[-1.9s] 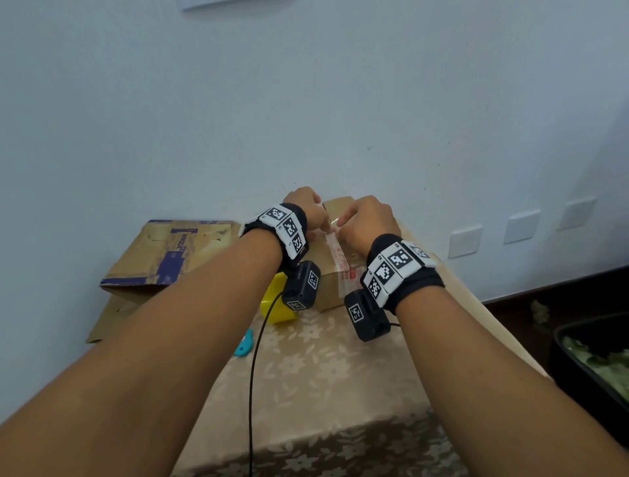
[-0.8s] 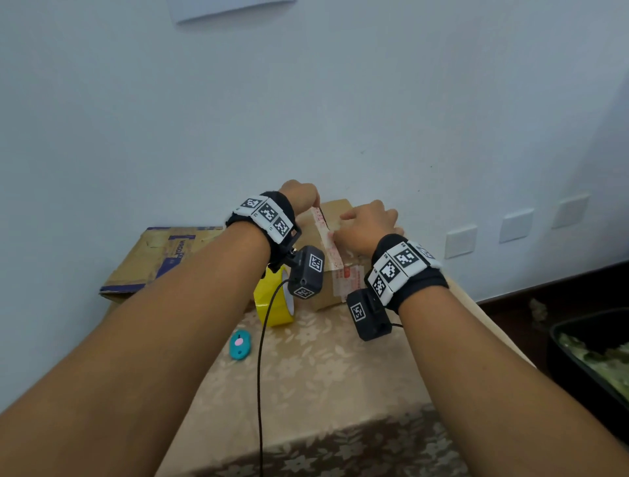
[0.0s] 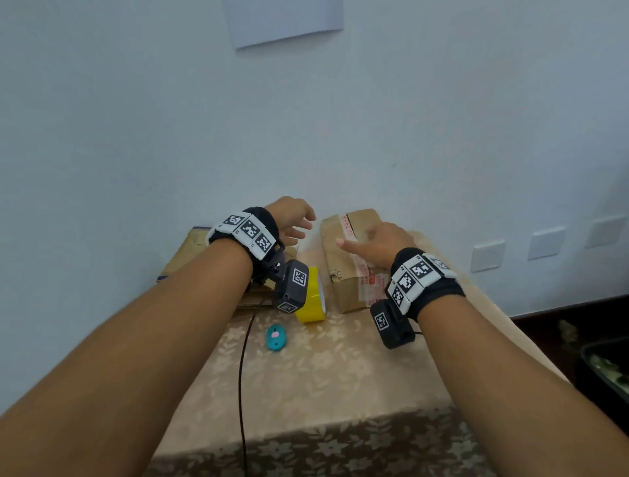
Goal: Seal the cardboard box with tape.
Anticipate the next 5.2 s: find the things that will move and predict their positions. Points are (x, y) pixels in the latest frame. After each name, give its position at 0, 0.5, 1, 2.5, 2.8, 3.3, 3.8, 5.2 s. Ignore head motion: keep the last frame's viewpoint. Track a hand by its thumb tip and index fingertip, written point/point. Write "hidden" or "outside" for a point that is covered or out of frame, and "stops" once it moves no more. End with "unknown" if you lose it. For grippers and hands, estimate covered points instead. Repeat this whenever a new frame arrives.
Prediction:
small brown cardboard box: (353, 260) (353, 262) (352, 263) (356, 245) stops
yellow tape roll: (312, 297) (312, 297) (312, 297) (302, 296) (294, 273) (296, 282) (288, 286) (305, 313)
left hand: (311, 218)/(309, 218) (324, 238)/(328, 231) (329, 233)/(333, 236) (293, 259)/(293, 260) (278, 225)/(277, 229) (262, 215)/(265, 220) (245, 211)/(247, 213) (256, 240)/(240, 226)
right hand: (335, 240)/(362, 245) (339, 251)/(362, 250) (340, 251)/(356, 252) (298, 282)/(314, 252) (264, 267)/(301, 218) (283, 260)/(282, 254) (277, 281)/(275, 259) (296, 313)/(271, 273)

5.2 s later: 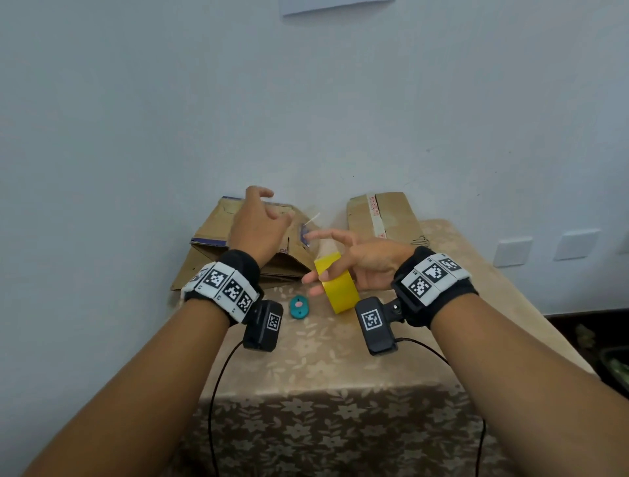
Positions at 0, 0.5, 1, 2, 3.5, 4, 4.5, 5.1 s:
yellow tape roll: (337, 282) (337, 276) (337, 268) (336, 269) (331, 270) (329, 273) (327, 266) (326, 268)
small teal cutter: (299, 307) (295, 309) (289, 255) (293, 232) (302, 295) (312, 291) stops
left hand: (290, 210)/(274, 196) (307, 313)/(296, 299) (300, 247)/(289, 243) (302, 222)/(295, 230) (308, 272)/(313, 279) (308, 226)/(304, 221) (303, 211)/(305, 226) (292, 200)/(299, 223)
right hand: (325, 283)/(302, 244) (324, 275)/(307, 234) (325, 267)/(314, 226) (324, 271)/(312, 228) (320, 273)/(303, 229) (319, 279)/(298, 236) (316, 274)/(302, 243) (312, 274)/(304, 243)

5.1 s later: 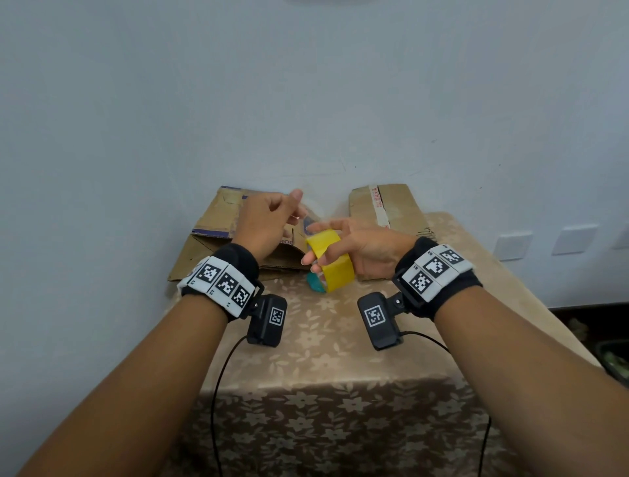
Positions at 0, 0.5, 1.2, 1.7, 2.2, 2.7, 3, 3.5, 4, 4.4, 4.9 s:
yellow tape roll: (330, 260) (326, 260) (336, 264) (335, 268) (330, 245) (326, 247) (329, 245) (330, 243) (328, 248) (335, 255) (338, 261)
strip of clear tape: hidden (309, 200) (317, 206) (284, 176) (293, 173) (303, 169) (300, 171) (295, 175) (290, 178) hidden hidden
left hand: (296, 189)/(303, 213) (302, 195)/(304, 208) (306, 202)/(312, 213) (275, 178)/(282, 182) (322, 215)/(299, 173) (311, 217)/(302, 177) (323, 217)/(305, 179) (317, 221)/(292, 194) (316, 233)/(291, 185) (311, 206)/(287, 181) (323, 183)/(322, 184)
right hand: (317, 265)/(307, 233) (312, 233)/(311, 229) (315, 243)/(319, 243) (317, 244)/(321, 248) (319, 245)/(315, 217) (313, 245)/(317, 223) (319, 244)/(333, 202) (315, 240)/(335, 200) (315, 251)/(332, 211) (315, 258)/(333, 220) (341, 239)/(345, 230)

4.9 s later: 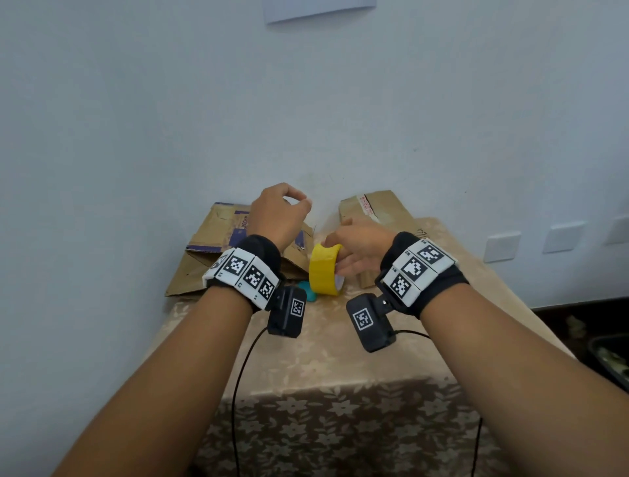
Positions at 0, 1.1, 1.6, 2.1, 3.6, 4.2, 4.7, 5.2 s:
small brown cardboard box: (381, 224) (381, 224) (381, 224) (380, 232) (397, 252) stops
strip of clear tape: hidden (354, 183) (370, 186) (370, 192) (384, 199) hidden hidden hidden
left hand: (306, 196)/(306, 198) (352, 192)/(351, 192) (360, 195)/(361, 193) (367, 195)/(357, 195) (376, 216)/(369, 212) stops
right hand: (326, 248)/(332, 240) (404, 198)/(392, 180) (392, 192)/(385, 178) (387, 205)/(383, 193) (403, 197)/(390, 195) (396, 198)/(389, 205) stops

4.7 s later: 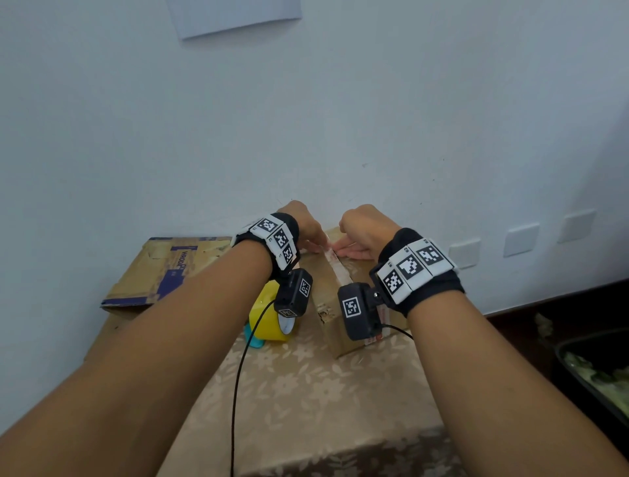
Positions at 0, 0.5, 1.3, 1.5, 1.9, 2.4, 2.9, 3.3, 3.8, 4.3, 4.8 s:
small brown cardboard box: (347, 286) (347, 287) (349, 284) (350, 282) (350, 282) (330, 284) stops
yellow tape roll: (270, 312) (270, 312) (270, 312) (270, 312) (270, 312) (270, 312) (266, 318) (266, 314) (271, 306) (270, 305) (260, 301)
left hand: (326, 247)/(321, 239) (329, 243)/(318, 237) (325, 234)/(332, 236) (314, 215)/(325, 209) (314, 216)/(323, 211) (271, 215)/(276, 221) (251, 297)/(244, 304) (251, 296)/(247, 299) (265, 285)/(259, 281) (259, 286)/(251, 281) (242, 267)/(241, 265)
right hand: (344, 226)/(341, 227) (342, 226)/(338, 227) (349, 225)/(346, 229) (348, 224)/(346, 228) (347, 223)/(343, 231) (309, 217)/(311, 219) (271, 249)/(290, 241) (269, 257)/(285, 250) (270, 255)/(274, 254) (273, 261)/(265, 250) (234, 301)/(250, 246)

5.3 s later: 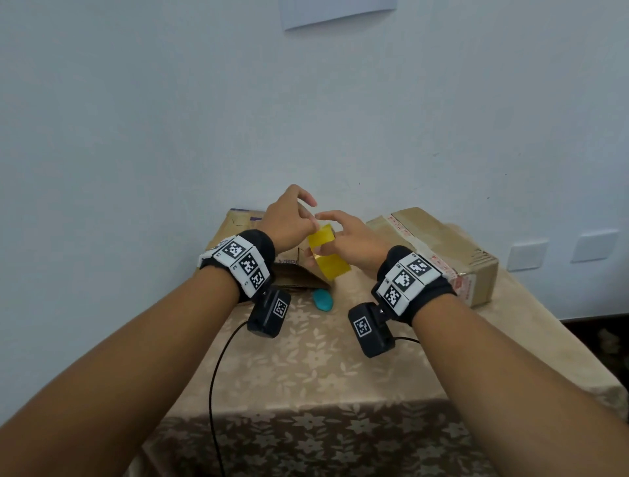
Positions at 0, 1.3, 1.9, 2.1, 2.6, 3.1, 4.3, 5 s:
yellow tape roll: (329, 252) (354, 267) (354, 258) (353, 254) (360, 242) (359, 243) (350, 253) (350, 256)
small teal cutter: (322, 300) (322, 300) (325, 305) (324, 293) (308, 250) (303, 237) (310, 243) (331, 289)
left hand: (315, 223)/(315, 206) (309, 207)/(307, 191) (320, 314)/(333, 297) (323, 303)/(321, 288) (311, 233)/(323, 243) (321, 214)/(317, 231) (315, 228)/(315, 251) (328, 271)/(334, 276)
right hand: (310, 256)/(309, 221) (330, 254)/(325, 243) (336, 243)/(331, 227) (338, 239)/(332, 222) (346, 227)/(341, 208) (346, 228)/(340, 209) (332, 247)/(322, 226) (335, 249)/(322, 229)

